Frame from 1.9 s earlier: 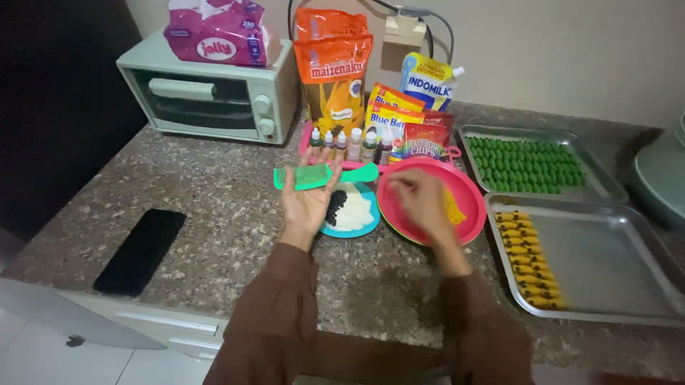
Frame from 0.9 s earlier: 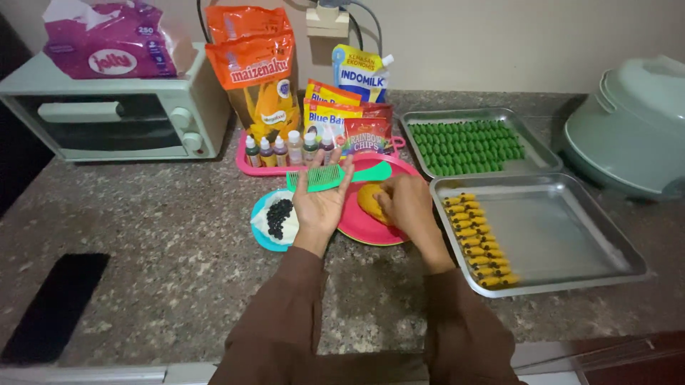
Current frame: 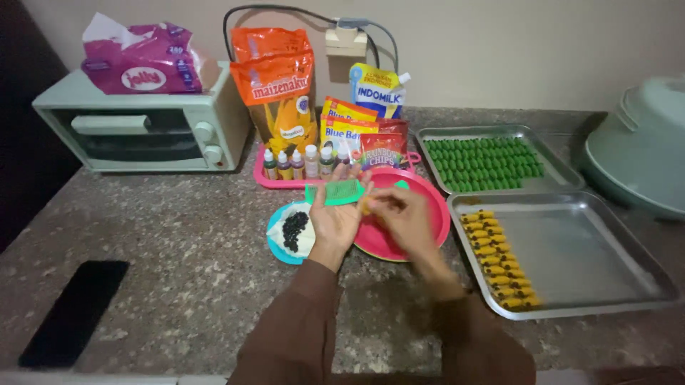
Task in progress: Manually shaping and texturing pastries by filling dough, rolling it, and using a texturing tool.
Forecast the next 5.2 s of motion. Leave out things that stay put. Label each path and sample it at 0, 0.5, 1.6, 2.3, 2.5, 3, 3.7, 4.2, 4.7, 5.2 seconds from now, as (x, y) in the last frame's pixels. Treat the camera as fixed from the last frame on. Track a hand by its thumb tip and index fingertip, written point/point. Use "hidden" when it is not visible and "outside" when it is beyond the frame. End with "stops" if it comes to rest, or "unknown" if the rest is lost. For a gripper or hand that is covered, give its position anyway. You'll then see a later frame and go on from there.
green plastic comb: (353, 191) (358, 193) (343, 187) (345, 184) (347, 184) (349, 186) (352, 189) (357, 190) (366, 193) (367, 193)
small yellow dough piece: (365, 204) (344, 216) (328, 215) (330, 211) (332, 212) (332, 213) (335, 213) (344, 216) (346, 217) (357, 217)
left hand: (321, 181)/(340, 164) (322, 181)/(344, 165) (312, 178)/(327, 161) (312, 176)/(327, 159) (315, 176)/(330, 159) (316, 179)/(332, 161) (319, 180)/(336, 162) (332, 176)/(351, 157) (334, 171)/(362, 160) (343, 181)/(365, 165)
right hand: (365, 205)/(368, 195) (341, 219)/(341, 213) (407, 183)/(404, 182) (409, 212)/(411, 208) (407, 215)/(408, 215) (417, 206)/(414, 206) (411, 206)/(410, 209) (375, 201)/(377, 196) (348, 222)/(349, 218) (367, 202)/(360, 181)

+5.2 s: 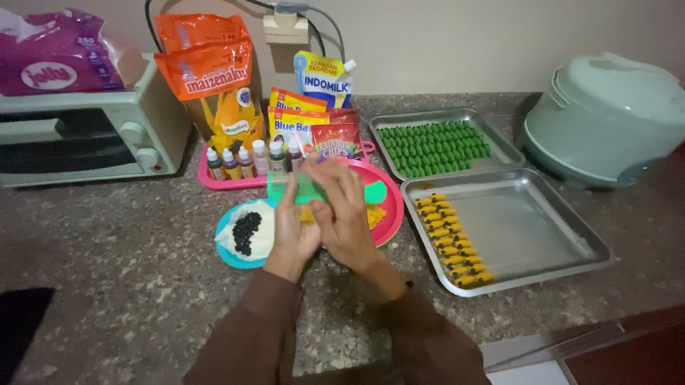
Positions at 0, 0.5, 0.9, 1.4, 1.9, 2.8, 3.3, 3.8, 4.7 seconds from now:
green plastic comb: (319, 189) (346, 201) (311, 186) (340, 204) (330, 198) (300, 184) (329, 197) (343, 203) (357, 216)
small yellow dough piece: (307, 215) (314, 219) (319, 222) (325, 226) hidden hidden hidden hidden hidden
left hand: (293, 178)/(315, 160) (259, 212)/(287, 144) (256, 174)/(293, 147) (304, 179)/(337, 167) (270, 178)/(298, 151) (257, 171)/(284, 149) (288, 180)/(305, 155) (287, 182)/(316, 160) (315, 181)/(351, 171)
right hand: (311, 200)/(305, 178) (299, 189)/(289, 149) (307, 191)/(297, 153) (337, 170)/(327, 131) (304, 187)/(295, 147) (289, 200)/(281, 159) (305, 200)/(300, 161) (335, 174)/(322, 135) (333, 174)/(325, 142)

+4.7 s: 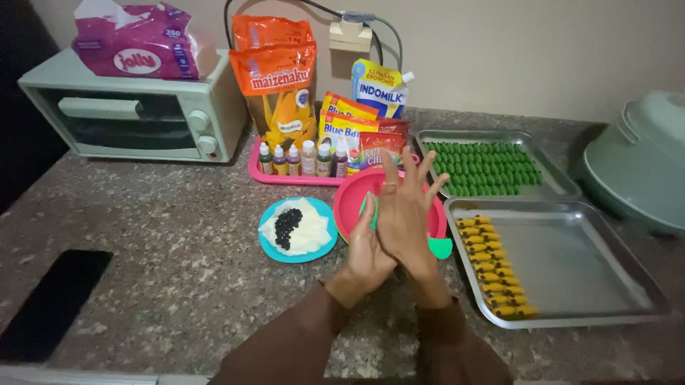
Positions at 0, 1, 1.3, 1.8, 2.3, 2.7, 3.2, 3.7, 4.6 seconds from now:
green plastic comb: (405, 228) (379, 207) (379, 207) (398, 222) (403, 230) (387, 214) (378, 207) (381, 211) (312, 190)
small yellow dough piece: hidden (361, 193) (361, 194) (378, 197) (394, 199) (376, 200) (363, 192) (365, 196) (290, 177)
left hand: (368, 188)/(404, 182) (345, 172)/(366, 178) (347, 181)/(369, 169) (370, 192)/(403, 187) (391, 204)/(420, 203) (364, 190)/(387, 181) (349, 181)/(371, 170) (353, 187)/(374, 178) (273, 167)/(298, 155)
right hand: (389, 183)/(382, 150) (359, 202)/(364, 184) (357, 203)/(358, 194) (384, 182)/(374, 161) (412, 172)/(406, 154) (395, 178)/(393, 162) (365, 203)/(369, 190) (365, 206)/(370, 192) (395, 180)/(399, 178)

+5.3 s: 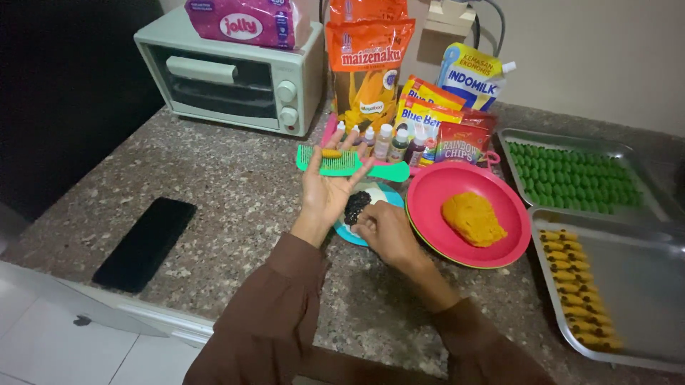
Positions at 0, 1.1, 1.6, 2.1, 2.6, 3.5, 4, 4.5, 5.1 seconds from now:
green plastic comb: (352, 165) (394, 200) (399, 205) (383, 188) (347, 163) (383, 188) (405, 214) stops
small yellow dough piece: (332, 154) (383, 177) (393, 186) (373, 172) (327, 151) (370, 172) (403, 196) (400, 192) (398, 191)
left hand: (317, 144)/(341, 131) (374, 166)/(400, 158) (380, 173)/(400, 172) (364, 156)/(384, 154) (313, 142)/(333, 129) (358, 158)/(383, 152) (393, 180)/(417, 183) (391, 181)/(412, 183) (384, 177)/(404, 180)
right hand: (356, 229)/(359, 227) (381, 186)/(386, 185) (386, 185)/(392, 179) (390, 188)/(392, 180) (366, 221)/(364, 223) (407, 187)/(409, 183) (408, 189)/(406, 185) (399, 193)/(398, 188) (388, 195)/(394, 180)

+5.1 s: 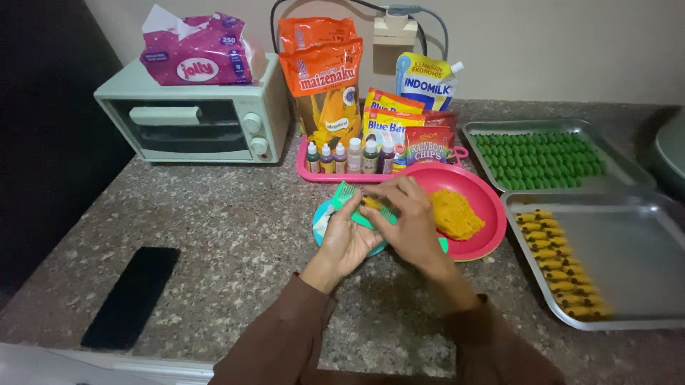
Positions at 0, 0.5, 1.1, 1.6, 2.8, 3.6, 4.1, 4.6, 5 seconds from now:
green plastic comb: (383, 218) (375, 210) (420, 215) (519, 226) (535, 238) (455, 187) (432, 189) stops
small yellow dough piece: (372, 202) (361, 196) (420, 200) (645, 243) (614, 309) (619, 309) stops
left hand: (358, 190)/(377, 190) (343, 183)/(373, 173) (386, 188)/(414, 185) (479, 201)/(507, 190) (499, 209)/(527, 199) (412, 174)/(436, 154) (392, 178)/(412, 162) (391, 182)/(413, 165) (389, 183)/(410, 165)
right hand: (361, 208)/(364, 192) (365, 209)/(367, 192) (420, 209)/(426, 197) (629, 248)/(633, 238) (635, 314)/(625, 305) (546, 243)/(538, 237) (468, 240)/(471, 213) (476, 233)/(478, 218) (468, 221)/(468, 205)

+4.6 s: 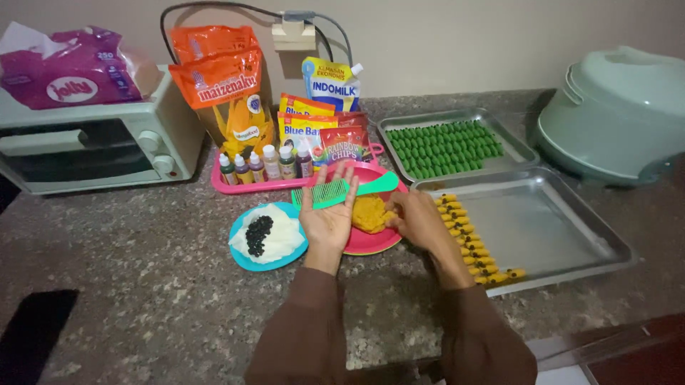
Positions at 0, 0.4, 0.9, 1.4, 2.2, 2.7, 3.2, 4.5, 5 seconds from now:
green plastic comb: (345, 190) (344, 190) (342, 191) (341, 191) (352, 190) (350, 215) (343, 230) (331, 225) (319, 222)
small yellow dough piece: hidden hidden hidden hidden (329, 213) hidden hidden (305, 214) (306, 249)
left hand: (304, 186)/(324, 167) (302, 187)/(322, 168) (301, 187)/(320, 167) (301, 187)/(319, 167) (310, 180)/(333, 161) (300, 202)/(326, 185) (273, 219)/(306, 185) (276, 211)/(302, 189) (269, 211)/(305, 193)
right hand: (390, 225)/(390, 210) (379, 214)/(377, 200) (372, 212)/(367, 201) (378, 212)/(371, 209) (333, 219)/(327, 217) (285, 201)/(273, 166) (249, 227)/(238, 169) (305, 219)/(305, 210) (301, 242)/(298, 234)

